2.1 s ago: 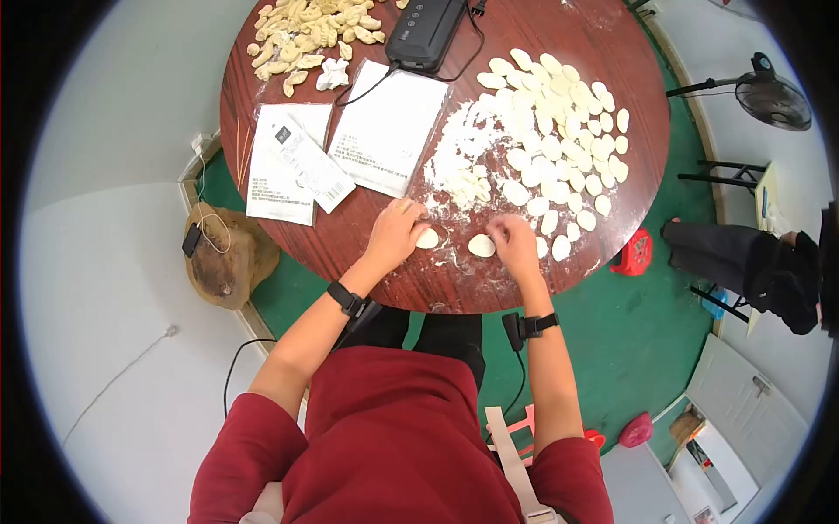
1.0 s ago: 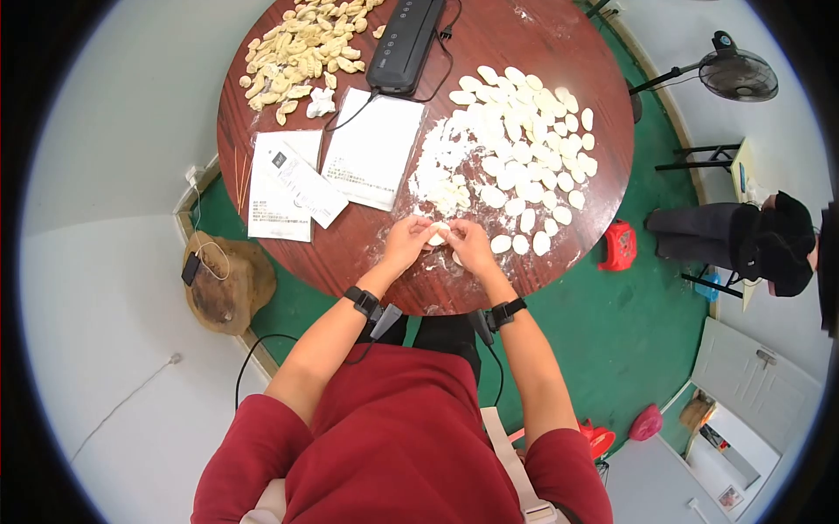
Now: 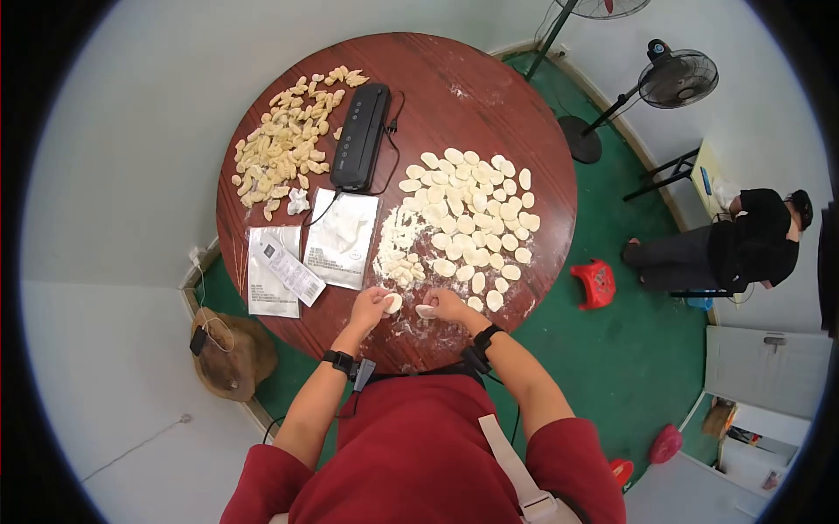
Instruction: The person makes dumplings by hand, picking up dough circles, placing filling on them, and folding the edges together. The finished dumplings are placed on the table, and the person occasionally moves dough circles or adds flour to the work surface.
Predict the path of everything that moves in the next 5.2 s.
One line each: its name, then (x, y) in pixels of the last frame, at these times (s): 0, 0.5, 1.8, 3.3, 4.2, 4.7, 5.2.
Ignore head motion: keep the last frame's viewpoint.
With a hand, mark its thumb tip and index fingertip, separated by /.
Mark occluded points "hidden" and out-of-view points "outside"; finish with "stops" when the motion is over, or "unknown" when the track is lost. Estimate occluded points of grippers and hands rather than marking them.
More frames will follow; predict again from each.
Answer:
flat dough circle: (393, 303) (415, 293) hidden hidden hidden hidden hidden
flat dough circle: (426, 310) (429, 291) hidden hidden hidden hidden hidden
left hand: (391, 298)/(391, 296) (416, 290)/(415, 287) (376, 285)/(375, 287) (343, 304)/(344, 308) (388, 261)/(386, 255) (398, 261)/(399, 253) (389, 263)/(389, 260)
right hand: (418, 314)/(427, 310) (419, 287)/(421, 283) (483, 258)/(486, 261) (511, 256)/(510, 250) (424, 266)/(421, 253) (418, 264)/(414, 257) (429, 286)/(428, 279)

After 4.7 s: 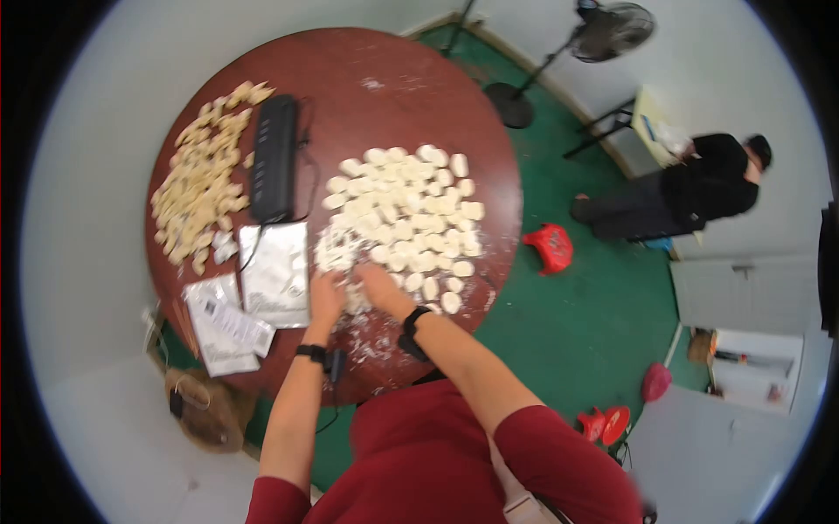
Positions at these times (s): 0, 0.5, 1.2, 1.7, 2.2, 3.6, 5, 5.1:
left hand: (341, 287)/(340, 278) (332, 292)/(332, 289) (346, 342)/(345, 338) (353, 357)/(342, 344) (354, 351)/(338, 341) (350, 311)/(335, 292) (350, 311)/(326, 287) (339, 318)/(322, 294)
right hand: (363, 285)/(357, 279) (380, 306)/(377, 299) (381, 340)/(378, 337) (375, 342)/(374, 335) (369, 341)/(370, 334) (364, 305)/(370, 286) (370, 302)/(373, 281) (374, 300)/(376, 282)

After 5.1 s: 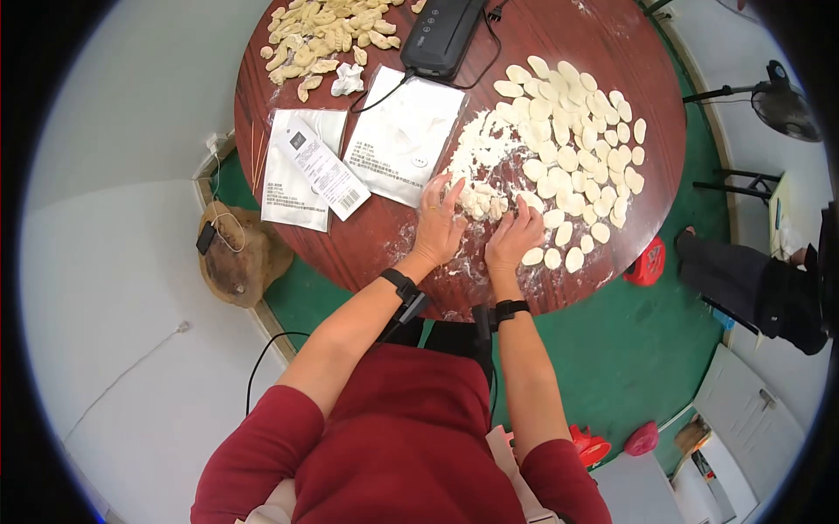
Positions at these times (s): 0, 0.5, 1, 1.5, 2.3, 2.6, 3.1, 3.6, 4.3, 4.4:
flat dough circle: hidden (442, 244) (443, 254) (444, 264) hidden hidden (447, 260) (443, 261) (442, 247) hidden
left hand: (463, 217)/(460, 178) (442, 243)/(438, 229) (450, 246)/(450, 240) (462, 213)/(462, 193) (486, 246)/(492, 207) (488, 249)/(491, 204) (457, 225)/(455, 201) (444, 256)/(439, 245) (437, 228)/(433, 211) (454, 219)/(453, 197)
right hand: (505, 216)/(520, 197) (498, 237)/(504, 234) (496, 257)/(506, 255) (497, 217)/(507, 205) (481, 219)/(496, 193) (486, 217)/(503, 192) (508, 216)/(512, 203) (516, 215)/(517, 205) (525, 219)/(524, 212) (527, 218)/(526, 210)

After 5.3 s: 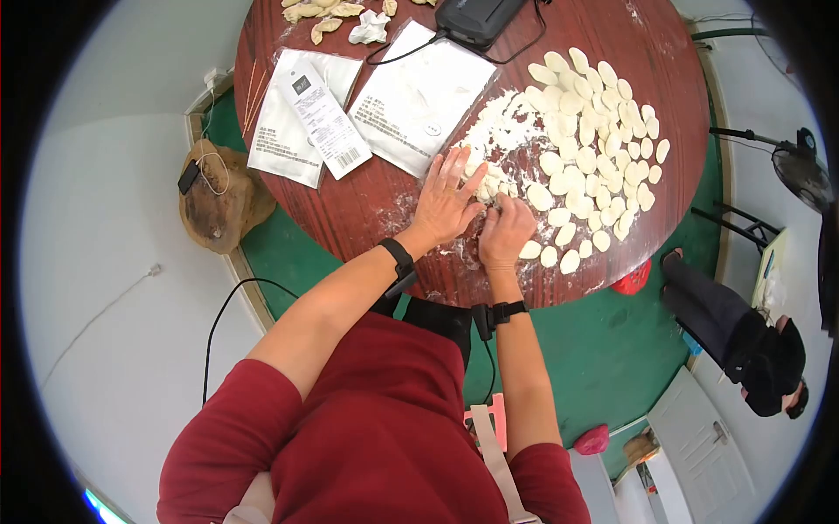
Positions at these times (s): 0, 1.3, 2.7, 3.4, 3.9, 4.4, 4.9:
left hand: (482, 204)/(487, 165) (467, 183)/(478, 164) (448, 225)/(455, 220) (476, 193)/(489, 169) (476, 203)/(491, 172) (490, 201)/(499, 170) (497, 203)/(505, 171)
right hand: (489, 210)/(500, 193) (540, 209)/(541, 197) (495, 256)/(497, 252) (489, 205)/(506, 181) (478, 212)/(498, 188) (485, 209)/(507, 182) (482, 208)/(503, 182)

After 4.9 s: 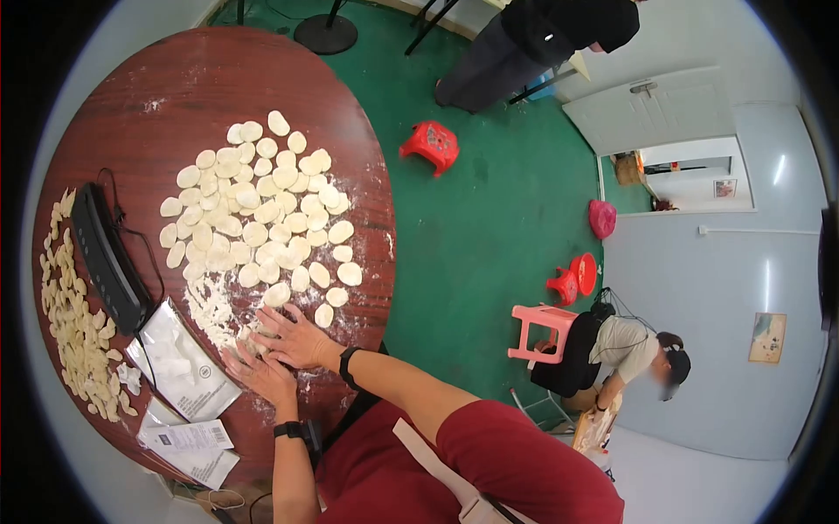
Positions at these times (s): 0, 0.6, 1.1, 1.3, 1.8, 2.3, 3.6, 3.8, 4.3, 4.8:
flat dough circle: hidden (285, 382) (285, 382) (283, 387) (292, 363) hidden (288, 371) (290, 369) (293, 379) (292, 381)
left hand: (264, 350)/(236, 340) (252, 379)/(232, 364) (215, 403)/(224, 385) (219, 417)/(229, 406) (252, 412)/(257, 409) (275, 342)/(255, 329) (262, 381)/(256, 379) (286, 390)/(274, 388) (280, 407)/(282, 404) (283, 342)/(263, 328)
right hand: (269, 358)/(251, 334) (284, 324)/(275, 318) (291, 396)/(284, 387) (280, 404)/(270, 396) (291, 389)/(287, 386) (302, 314)/(301, 311) (292, 379)/(283, 372) (291, 381)/(281, 373) (306, 382)/(303, 384) (295, 314)/(291, 311)

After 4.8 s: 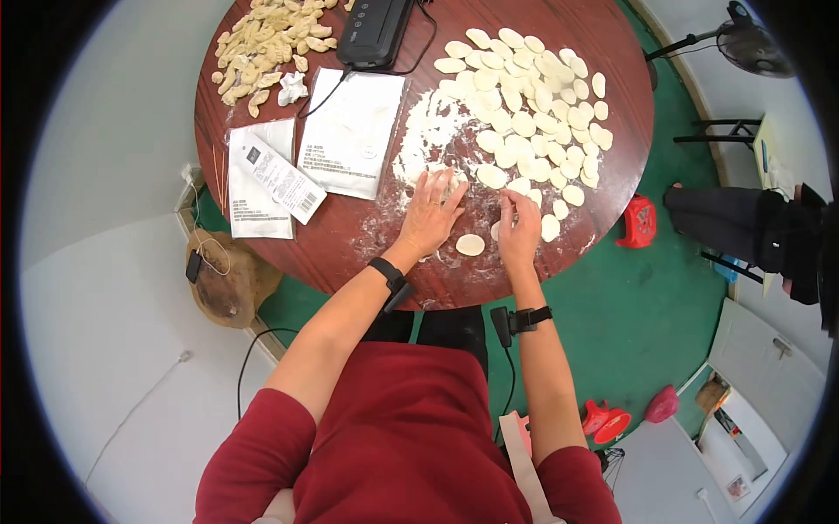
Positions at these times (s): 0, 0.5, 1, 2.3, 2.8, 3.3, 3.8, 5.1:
flat dough circle: (415, 243) (415, 243) (414, 243) (414, 243) (414, 242) (419, 248) (435, 244) (442, 131)
flat dough circle: (469, 244) (469, 244) (469, 246) (487, 234) stops
left hand: (460, 209)/(467, 182) (459, 220)/(462, 190) (399, 201)/(404, 178) (314, 238)/(316, 226) (397, 241)/(396, 230) (414, 242)/(414, 232) (426, 243)/(428, 239) (446, 128)/(439, 127)
right hand: (505, 201)/(504, 196) (489, 204)/(489, 195) (469, 237)/(471, 231) (472, 218)/(476, 213) (448, 199)/(460, 174) (449, 197)/(466, 171) (514, 189)/(493, 191) (602, 204)/(581, 218)

